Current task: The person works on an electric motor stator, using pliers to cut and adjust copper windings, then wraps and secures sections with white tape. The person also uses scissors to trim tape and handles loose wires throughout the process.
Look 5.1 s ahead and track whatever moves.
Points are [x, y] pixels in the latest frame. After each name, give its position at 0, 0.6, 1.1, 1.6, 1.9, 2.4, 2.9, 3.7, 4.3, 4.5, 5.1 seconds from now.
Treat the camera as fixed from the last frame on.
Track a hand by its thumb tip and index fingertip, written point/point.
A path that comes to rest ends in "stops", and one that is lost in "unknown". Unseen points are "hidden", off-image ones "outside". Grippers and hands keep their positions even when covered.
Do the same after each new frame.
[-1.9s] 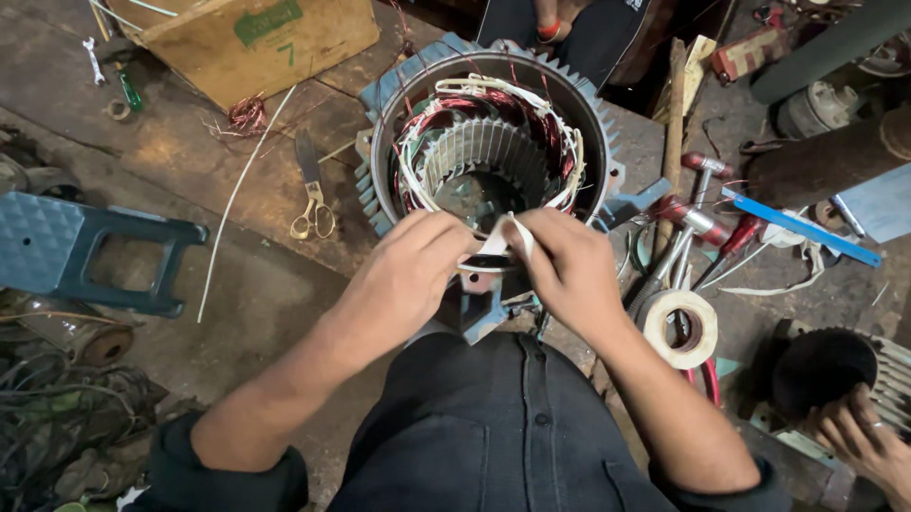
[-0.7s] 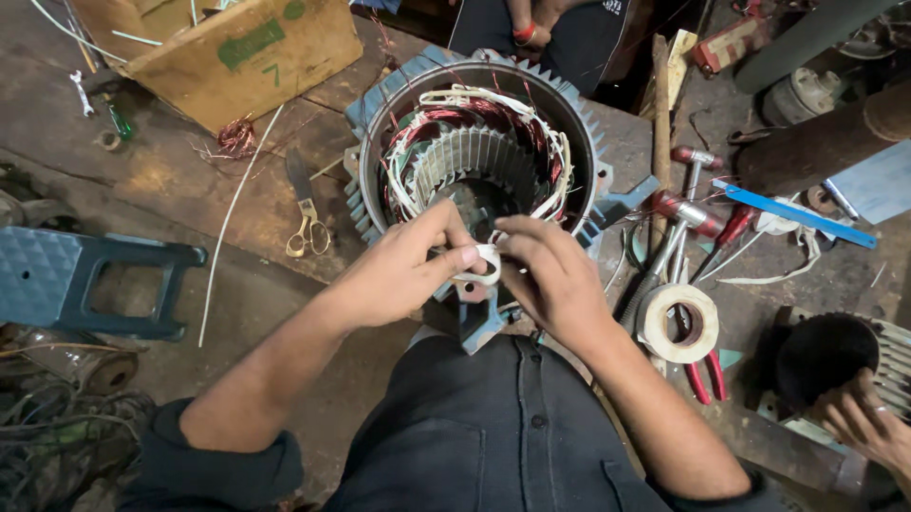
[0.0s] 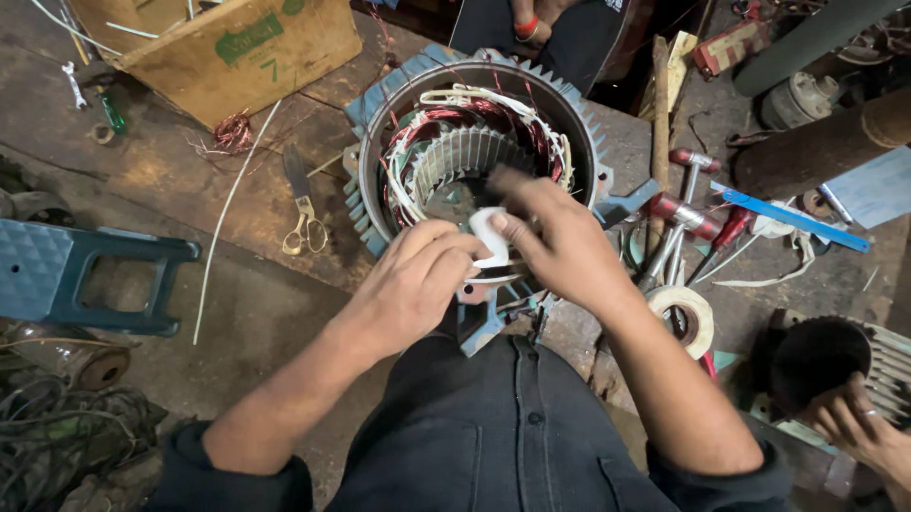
strip of white tape: [490, 238] [494, 263] [491, 256] [504, 239] [505, 271] [499, 263] [496, 252] [495, 257] [498, 246] [503, 263] [507, 262]
left hand: [466, 275]/[470, 260] [477, 265]/[472, 248] [467, 269]/[471, 255] [484, 275]/[482, 251] [485, 265]/[484, 255] [481, 258]/[477, 249] [478, 265]/[480, 254] [472, 268]/[480, 244] [457, 260]/[464, 229] [449, 270]/[444, 244] [467, 284]/[462, 270]
right hand: [497, 224]/[499, 182] [522, 279]/[510, 223] [513, 242]/[518, 235] [529, 240]/[534, 202] [514, 299]/[500, 245] [519, 276]/[519, 260] [509, 250]/[518, 245] [505, 266]/[510, 253] [596, 228]/[587, 218] [563, 266]/[562, 248] [599, 264]/[551, 253]

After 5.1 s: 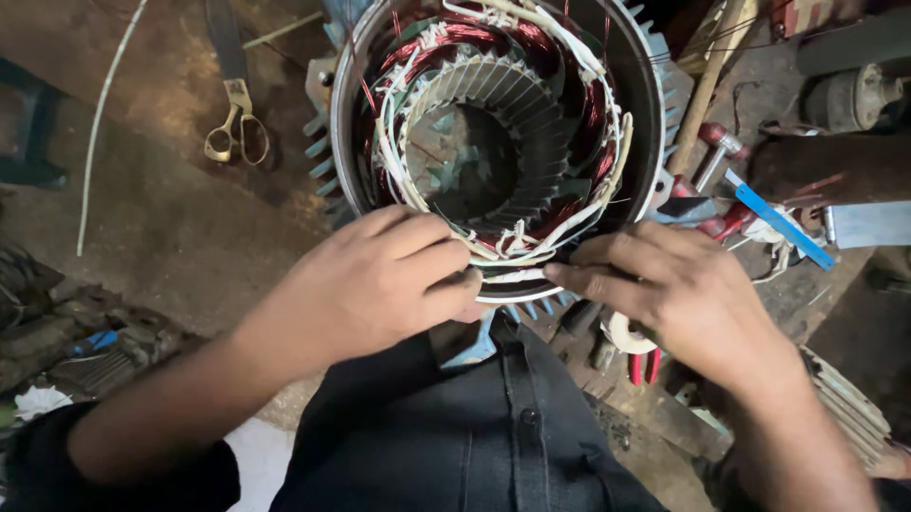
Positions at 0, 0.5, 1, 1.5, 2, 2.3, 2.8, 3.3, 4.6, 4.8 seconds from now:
strip of white tape: [514, 276] [547, 258] [541, 275] [539, 259] [543, 256] [543, 256] [510, 270] stops
left hand: [465, 315]/[461, 293] [461, 290]/[442, 290] [473, 301]/[501, 274] [478, 288]/[510, 268] [501, 289]/[514, 217] [502, 294]/[503, 234] [495, 254]/[489, 233] [504, 288]/[530, 195] [501, 361]/[505, 290] [495, 374]/[512, 347]
right hand: [619, 299]/[566, 270] [596, 253]/[607, 237] [600, 275]/[592, 258] [591, 233]/[618, 204] [589, 242]/[554, 203] [607, 251]/[558, 223] [600, 247]/[560, 213] [596, 247]/[559, 212] [718, 231]/[709, 184] [705, 212]/[670, 203]

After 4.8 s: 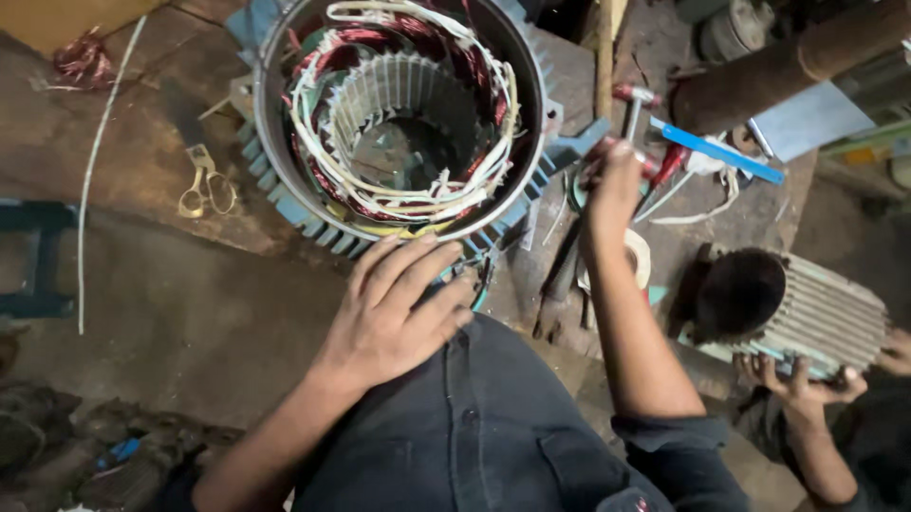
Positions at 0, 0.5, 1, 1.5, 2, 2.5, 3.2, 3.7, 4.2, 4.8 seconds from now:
blue finned motor stator with copper windings: [401, 117] [401, 117] [405, 116] [406, 113] [422, 124] [431, 126] [418, 112] stops
small teal-handled pliers: [484, 282] [489, 287] [518, 280] stops
left hand: [460, 313]/[464, 278] [452, 303]/[456, 285] [435, 294]/[319, 228] [442, 292]/[322, 220] [326, 286]/[291, 153] [247, 164]/[303, 47] [362, 239]/[405, 208] [363, 207]/[389, 209] [199, 272]/[246, 262] [302, 169]/[319, 188]
right hand: [625, 143]/[597, 149] [490, 286]/[496, 257] [634, 145]/[610, 128] [640, 104]/[583, 121] [598, 272]/[552, 255] [453, 355]/[437, 306] [434, 349]/[427, 313] [521, 356]/[488, 329] [537, 344]/[501, 331] [495, 335]/[483, 321]

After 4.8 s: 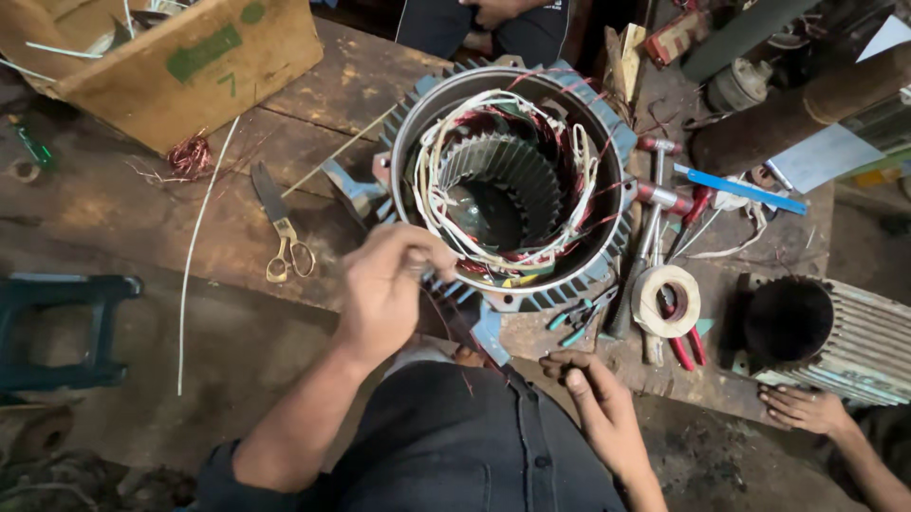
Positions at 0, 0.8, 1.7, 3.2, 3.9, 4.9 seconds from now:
left hand: [430, 239]/[442, 253] [236, 186]/[295, 182] [453, 289]/[466, 277] [411, 226]/[421, 247] [458, 257]/[442, 242] [462, 262]/[450, 246]
right hand: [570, 373]/[555, 361] [437, 259]/[437, 249] outside/[826, 492] [524, 382]/[543, 370] [472, 338]/[478, 279] [508, 314]/[532, 273]

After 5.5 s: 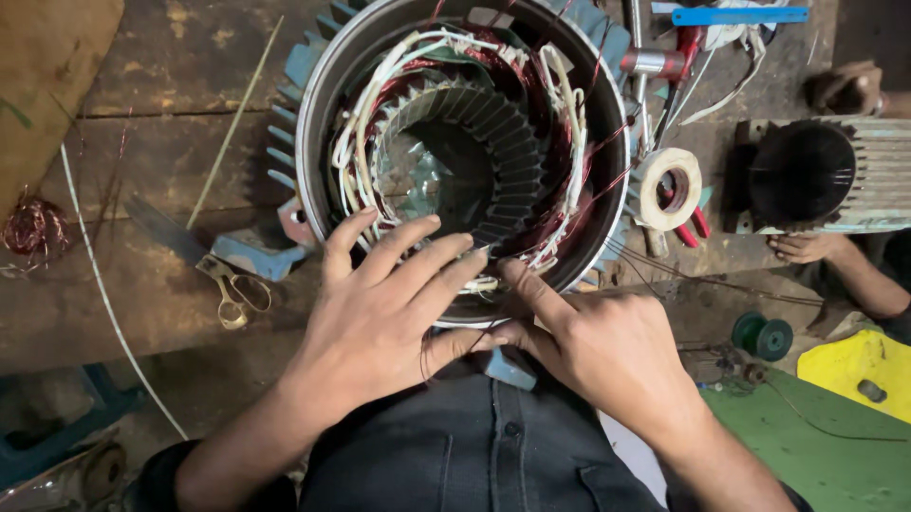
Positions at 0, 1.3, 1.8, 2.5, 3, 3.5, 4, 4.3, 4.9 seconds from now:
left hand: [488, 332]/[474, 256] [451, 310]/[436, 283] [449, 303]/[435, 278] [434, 313]/[427, 289] [642, 443]/[701, 461] [853, 316]/[864, 292] [808, 320]/[818, 302] [799, 301]/[810, 284] [735, 270]/[738, 260]
right hand: [505, 339]/[511, 258] [542, 330]/[545, 266] [576, 241]/[590, 205] outside/[902, 235] [867, 234]/[842, 223] [850, 287]/[856, 277] [837, 341]/[888, 339] [846, 314]/[889, 311] [800, 293]/[831, 284]

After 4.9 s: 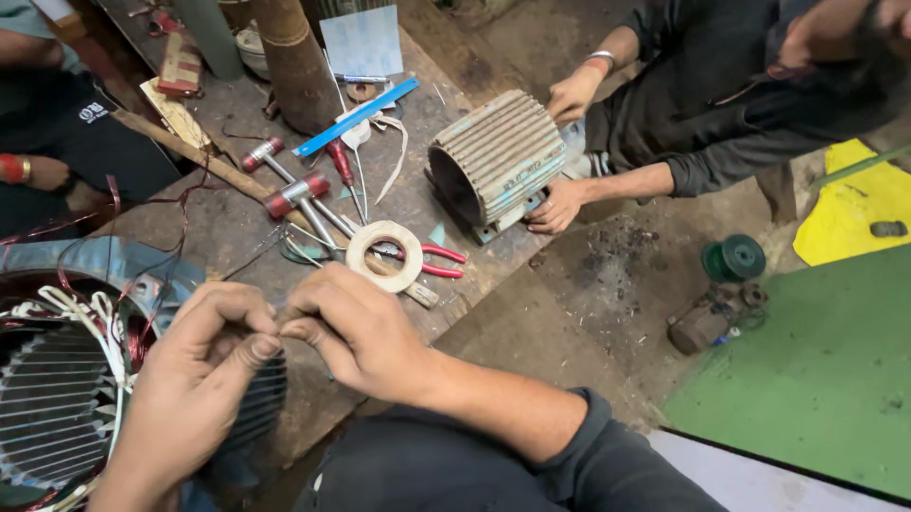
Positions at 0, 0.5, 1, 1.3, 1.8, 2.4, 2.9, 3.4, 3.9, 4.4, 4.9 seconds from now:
left hand: [275, 337]/[268, 329] [257, 340]/[251, 314] [239, 404]/[219, 383] [279, 420]/[287, 398] [97, 409]/[52, 390] [184, 337]/[176, 338] [155, 320]/[176, 313] [480, 407]/[490, 386] outside outside outside
right hand: [290, 332]/[295, 312] [332, 382]/[350, 378] [223, 363]/[201, 323] [165, 386]/[134, 355] [136, 317]/[112, 292] [360, 315]/[347, 313] [493, 212]/[495, 208] [439, 299]/[433, 281] [442, 383]/[429, 361] outside/[84, 496] outside/[104, 480]

